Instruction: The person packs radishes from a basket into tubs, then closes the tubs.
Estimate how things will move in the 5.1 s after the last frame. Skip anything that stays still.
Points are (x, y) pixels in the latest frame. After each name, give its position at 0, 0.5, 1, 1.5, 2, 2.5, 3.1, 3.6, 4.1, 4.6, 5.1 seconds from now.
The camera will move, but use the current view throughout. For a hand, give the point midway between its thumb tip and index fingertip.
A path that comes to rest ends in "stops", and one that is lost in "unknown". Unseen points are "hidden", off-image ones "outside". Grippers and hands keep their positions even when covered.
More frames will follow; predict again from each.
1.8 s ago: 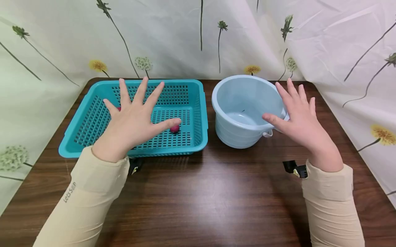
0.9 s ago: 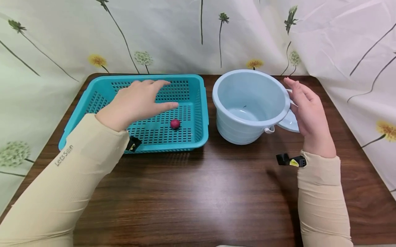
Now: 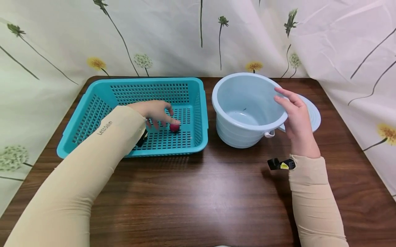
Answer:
red radish: (175, 128) (176, 127) (176, 127) (180, 118) (190, 98) (197, 84) (213, 78) (226, 76) (243, 82) (247, 93) (247, 94)
left hand: (168, 119) (170, 126) (170, 129) (175, 120) (185, 101) (191, 86) (208, 79) (221, 77) (237, 84) (241, 94) (242, 96)

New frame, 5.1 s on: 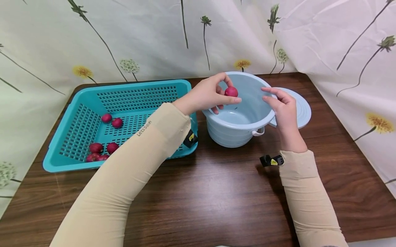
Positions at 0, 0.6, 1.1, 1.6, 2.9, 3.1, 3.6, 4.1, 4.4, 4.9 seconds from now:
left hand: (228, 95) (229, 93) (229, 90) (227, 78) (156, 73) (146, 74) (128, 83) (114, 90) (110, 95) (106, 103)

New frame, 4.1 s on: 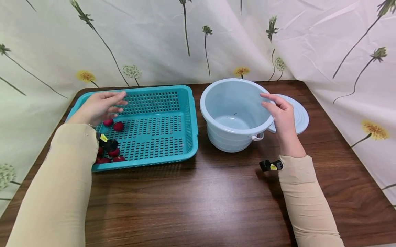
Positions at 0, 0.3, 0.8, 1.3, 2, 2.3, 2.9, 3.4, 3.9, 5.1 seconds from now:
red radish: (118, 127) (118, 127) (118, 127) (118, 127) (118, 127) (119, 127) (119, 119) (127, 109) (140, 100) (185, 91)
left hand: (118, 94) (113, 99) (109, 106) (112, 118) (113, 124) (114, 126) (116, 119) (123, 108) (136, 100) (181, 91)

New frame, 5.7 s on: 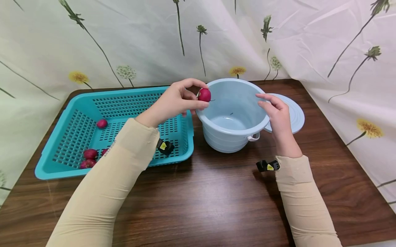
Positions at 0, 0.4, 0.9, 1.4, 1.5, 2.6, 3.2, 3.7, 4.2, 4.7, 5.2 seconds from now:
red radish: (204, 95) (210, 96) (220, 94) (224, 99) (224, 100) (224, 101) (222, 119) stops
left hand: (200, 96) (206, 97) (216, 96) (221, 102) (221, 103) (222, 105) (221, 104) (221, 105) (221, 104) (220, 100) (204, 92)

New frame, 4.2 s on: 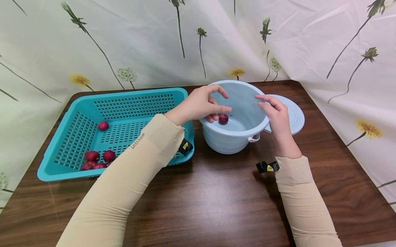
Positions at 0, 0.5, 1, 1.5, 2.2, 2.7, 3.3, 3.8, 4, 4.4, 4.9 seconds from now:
left hand: (221, 105) (220, 101) (204, 93) (168, 92) (136, 97) (119, 102) (106, 107) (98, 113) (98, 116) (97, 120) (101, 125)

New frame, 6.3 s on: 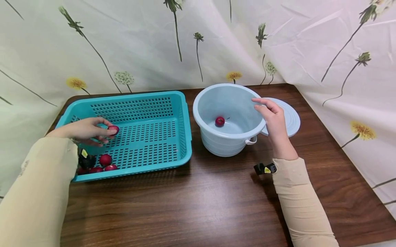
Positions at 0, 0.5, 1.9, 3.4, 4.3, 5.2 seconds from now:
red radish: (113, 130) (126, 125) (164, 116) (198, 110) (219, 105) (224, 110)
left hand: (108, 129) (121, 124) (158, 117) (191, 111) (213, 105) (218, 111)

